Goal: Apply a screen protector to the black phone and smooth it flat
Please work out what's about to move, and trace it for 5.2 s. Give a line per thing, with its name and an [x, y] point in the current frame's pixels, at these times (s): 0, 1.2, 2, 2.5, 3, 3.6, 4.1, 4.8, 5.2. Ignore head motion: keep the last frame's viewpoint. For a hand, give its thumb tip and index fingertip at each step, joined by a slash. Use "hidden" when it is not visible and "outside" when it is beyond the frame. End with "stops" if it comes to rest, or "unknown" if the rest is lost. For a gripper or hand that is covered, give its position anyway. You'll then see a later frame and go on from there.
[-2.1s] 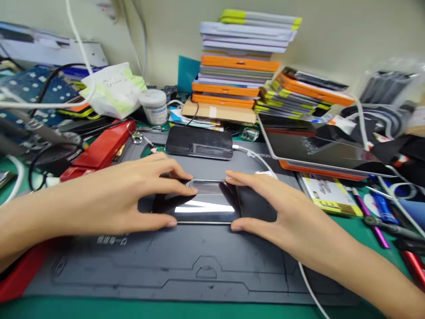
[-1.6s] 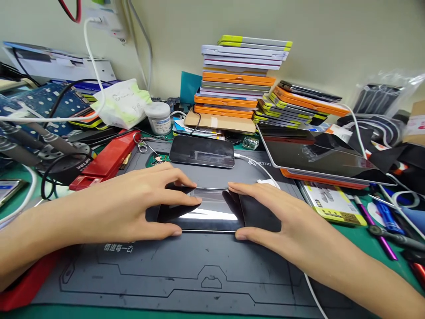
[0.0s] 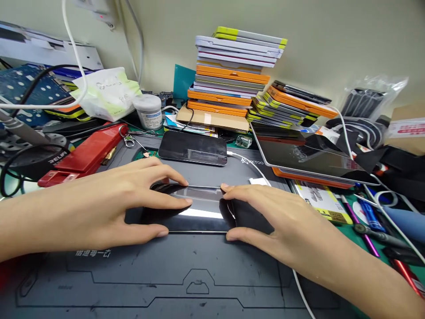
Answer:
left hand: [161, 223]/[193, 204] [164, 231]/[192, 177] [164, 228]/[192, 174] [161, 233]/[193, 170] [160, 235]/[171, 198] [149, 244]/[178, 189] [147, 239]/[186, 180] [148, 239]/[186, 180] [146, 243]/[181, 182]
right hand: [230, 228]/[226, 195] [243, 216]/[224, 202] [222, 254]/[206, 210] [203, 254]/[188, 206] [180, 247]/[167, 203] [148, 254]/[141, 203] [209, 234]/[196, 210] [194, 240]/[180, 208] [166, 252]/[161, 206]

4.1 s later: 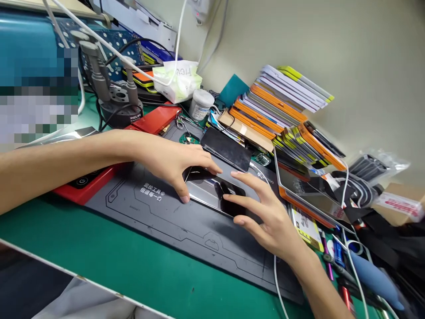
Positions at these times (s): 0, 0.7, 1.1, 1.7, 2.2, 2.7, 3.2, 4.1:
white cleaning wipe: [272, 204] [272, 204] [272, 204] [272, 204] [274, 219] [227, 205] [194, 192] [207, 171]
left hand: [188, 203]/[219, 173] [191, 202]/[221, 173] [189, 205]/[215, 173] [190, 205]/[229, 162] [192, 207]/[218, 171] [183, 198]/[215, 170] [182, 190]/[215, 168] [202, 153]/[216, 158]
right hand: [234, 216]/[226, 197] [219, 216]/[214, 192] [202, 216]/[200, 185] [255, 195]/[247, 183] [263, 204]/[261, 202] [236, 203]/[230, 201] [212, 206]/[192, 195] [220, 186]/[206, 173]

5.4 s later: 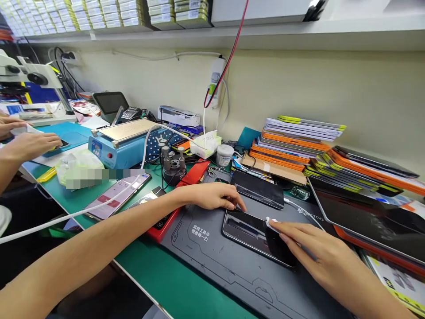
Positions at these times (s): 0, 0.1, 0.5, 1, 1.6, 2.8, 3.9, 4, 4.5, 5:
white cleaning wipe: [271, 222] [277, 224] [289, 243] [279, 222] [286, 230] stops
left hand: [235, 208]/[246, 214] [236, 208]/[246, 212] [238, 211]/[243, 208] [235, 225]/[249, 221] [231, 241]/[249, 221] stops
right hand: [288, 236]/[271, 224] [292, 237]/[275, 227] [300, 245]/[282, 243] [288, 237]/[276, 222] [292, 259]/[276, 244] [293, 264]/[277, 243] [298, 264]/[278, 243] [299, 265]/[279, 242] [297, 260]/[280, 243] [299, 255]/[282, 241]

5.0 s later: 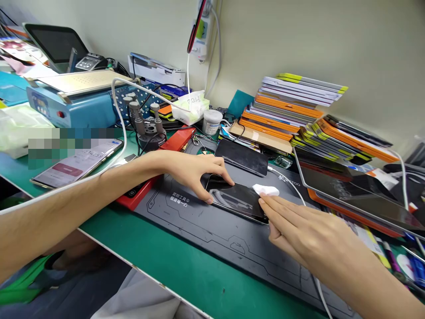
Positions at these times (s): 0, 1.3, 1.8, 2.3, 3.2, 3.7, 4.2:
left hand: [212, 205]/[234, 185] [216, 196]/[235, 181] [214, 199]/[234, 180] [214, 201]/[233, 187] [209, 200]/[226, 194] [213, 202]/[228, 198] [205, 199]/[224, 196]
right hand: [278, 215]/[263, 203] [275, 210]/[267, 184] [264, 219]/[261, 187] [260, 221]/[263, 185] [260, 224]/[260, 191] [271, 224]/[262, 193] [271, 222]/[269, 202]

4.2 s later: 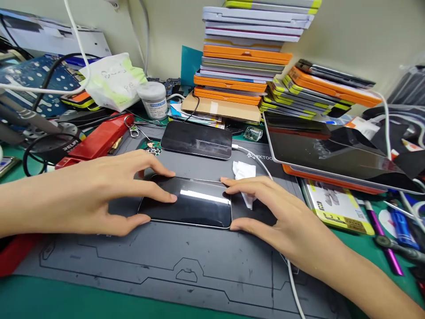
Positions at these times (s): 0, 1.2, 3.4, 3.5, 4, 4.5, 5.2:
right hand: [232, 218]/[227, 193] [234, 220]/[223, 187] [236, 220]/[226, 181] [236, 219]/[226, 180] [234, 215]/[224, 178] [235, 211]/[224, 176] [237, 220]/[229, 202]

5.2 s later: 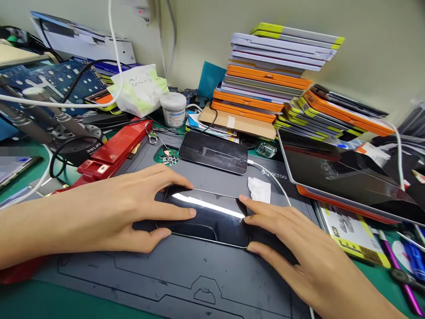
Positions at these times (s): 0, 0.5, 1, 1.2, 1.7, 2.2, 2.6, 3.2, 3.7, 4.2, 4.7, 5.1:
white cleaning wipe: [260, 191] [260, 191] [260, 191] [260, 191] [260, 191] [260, 193] [266, 202] [251, 228] [252, 230] [244, 222] [254, 229] [239, 219]
left hand: [165, 221]/[193, 215] [165, 222]/[193, 215] [165, 222]/[194, 214] [165, 223]/[194, 214] [164, 223]/[197, 201] [166, 227]/[197, 197] stops
right hand: [255, 241]/[248, 221] [257, 240]/[247, 224] [256, 242]/[247, 226] [256, 241]/[246, 224] [269, 225]/[254, 200] [267, 216]/[256, 203] [274, 215]/[266, 212] [268, 245]/[249, 238] [270, 247]/[247, 241] [267, 248]/[240, 239] [265, 230]/[253, 222] [261, 235]/[243, 220]

